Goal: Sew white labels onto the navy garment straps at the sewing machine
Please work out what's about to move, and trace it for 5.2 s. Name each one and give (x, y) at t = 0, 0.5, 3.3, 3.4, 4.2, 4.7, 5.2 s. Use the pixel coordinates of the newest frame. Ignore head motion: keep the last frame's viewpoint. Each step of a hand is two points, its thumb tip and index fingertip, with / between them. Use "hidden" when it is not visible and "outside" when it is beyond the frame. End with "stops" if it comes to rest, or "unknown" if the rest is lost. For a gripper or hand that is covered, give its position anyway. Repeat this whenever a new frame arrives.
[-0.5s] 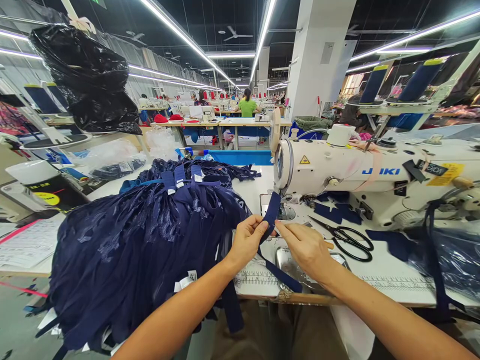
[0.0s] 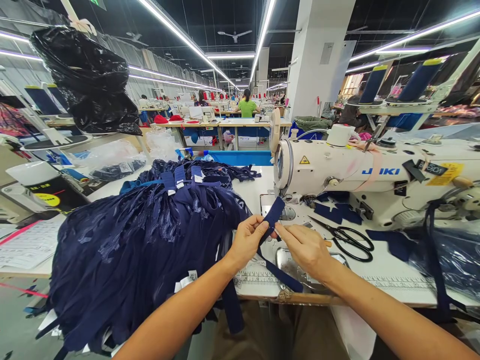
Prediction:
navy garment strap with white label: (272, 216) (273, 213) (272, 217) (277, 221) (303, 244) (300, 244) (301, 249)
wooden-handled awl: (321, 241) (322, 242) (341, 233) (344, 229) hidden hidden (365, 237)
left hand: (273, 223)/(272, 230) (272, 222)/(271, 229) (265, 227)/(269, 236) (272, 228)/(272, 236) (292, 255)/(289, 249) (295, 247)/(287, 255) (284, 240)/(280, 236)
right hand: (286, 236)/(273, 227) (289, 234)/(276, 225) (318, 231)/(326, 238) (326, 225)/(331, 227) (304, 249)/(310, 254) (309, 248)/(315, 254) (302, 252)/(308, 257)

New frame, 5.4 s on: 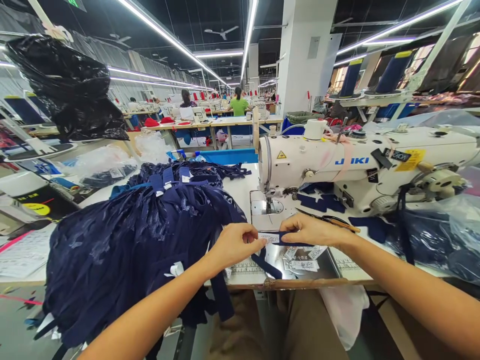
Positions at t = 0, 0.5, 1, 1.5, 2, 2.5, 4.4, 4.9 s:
navy garment strap with white label: (281, 238) (284, 239) (284, 239) (284, 237) (283, 237) (277, 222) (268, 206) (268, 206)
left hand: (266, 241)/(259, 245) (270, 238)/(272, 245) (272, 237)/(273, 245) (274, 235)/(273, 245) (278, 246)/(279, 241) (262, 227)/(264, 233) unknown
right hand: (284, 242)/(287, 246) (283, 242)/(288, 246) (281, 241)/(286, 246) (283, 239)/(290, 242) (290, 242)/(298, 245) (290, 219)/(282, 217) (280, 214)/(270, 213) (280, 214)/(269, 213)

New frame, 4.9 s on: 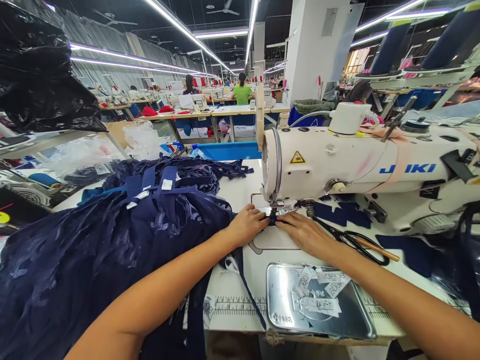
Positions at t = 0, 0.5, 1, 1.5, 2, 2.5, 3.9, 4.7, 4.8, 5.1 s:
navy garment strap with white label: (272, 217) (272, 216) (273, 215) (268, 208) (252, 205) (265, 232) (273, 245) stops
black scissors: (354, 243) (354, 243) (354, 243) (354, 243) (354, 243) (354, 243) (354, 243) (334, 241) (332, 241) (308, 249)
left hand: (264, 225)/(268, 222) (265, 223)/(269, 220) (264, 219)/(267, 216) (259, 215)/(261, 213) (238, 208)/(241, 212) (242, 229)/(247, 222) (256, 239)/(263, 239) (260, 245)/(262, 240) stops
right hand: (287, 229)/(274, 226) (285, 230)/(274, 223) (284, 228)/(274, 220) (288, 222)/(280, 215) (303, 220)/(298, 220) (313, 229)/(311, 227) (350, 230)/(351, 238) (352, 242)/(345, 242) (350, 242)/(342, 239) (318, 244)/(324, 237)

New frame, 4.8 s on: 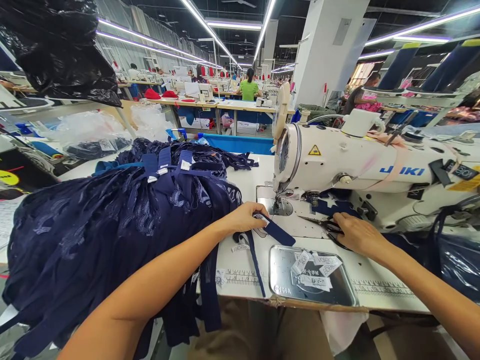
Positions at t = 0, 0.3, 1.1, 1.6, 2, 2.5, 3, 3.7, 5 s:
navy garment strap with white label: (277, 232) (277, 232) (255, 206) (243, 191) stops
navy garment strap with white label: hidden hidden hidden hidden (281, 210) (280, 215) (295, 220) (288, 221) (286, 220)
black scissors: (330, 228) (313, 228) (362, 254) (342, 226) (346, 227) stops
left hand: (267, 227)/(269, 223) (267, 226)/(268, 222) (260, 197)/(268, 182) (256, 245)/(259, 250) (275, 224)/(278, 217) (273, 232)/(277, 225) (278, 225)/(281, 231) (265, 232)/(270, 233) (265, 235)/(274, 232)
right hand: (343, 233)/(336, 231) (317, 230)/(322, 226) (366, 262)/(367, 260) (348, 229)/(352, 230) (337, 227)/(338, 227) (282, 221)/(286, 232) (313, 213)/(313, 216) (321, 208)/(316, 213) (300, 210)/(299, 214)

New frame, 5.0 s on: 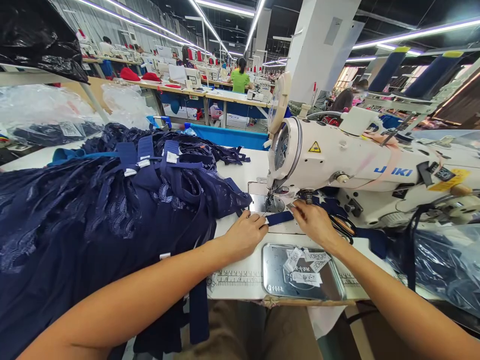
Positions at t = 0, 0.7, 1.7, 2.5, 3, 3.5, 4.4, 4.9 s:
right hand: (293, 208)/(292, 212) (274, 217)/(267, 212) (274, 219)/(266, 212) (274, 219)/(267, 212) (275, 220)/(267, 214) (276, 222)/(266, 218) (276, 222)/(267, 218) (281, 225)/(269, 222)

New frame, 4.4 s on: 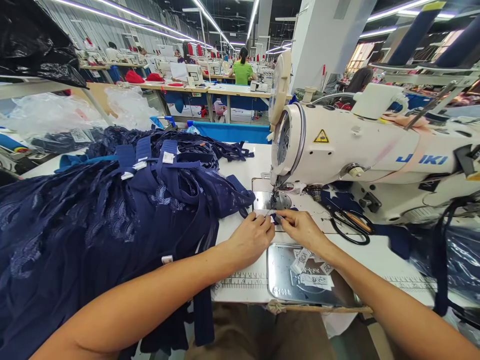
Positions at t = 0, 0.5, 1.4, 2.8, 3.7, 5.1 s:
navy garment strap with white label: (276, 218) (282, 216) (285, 213) (294, 215) (283, 222) (280, 222)
wooden-handled awl: (359, 222) (359, 222) hidden (362, 228) (307, 241) (302, 242)
left hand: (266, 235)/(273, 226) (267, 234)/(273, 227) (265, 223)/(268, 228) (277, 221)/(279, 227) (276, 228)/(278, 236) (281, 231)/(278, 239)
right hand: (282, 221)/(273, 215) (287, 224)/(275, 220) (358, 211)/(351, 211) (359, 232)/(349, 225) (304, 250)/(281, 227) (299, 250)/(281, 224)

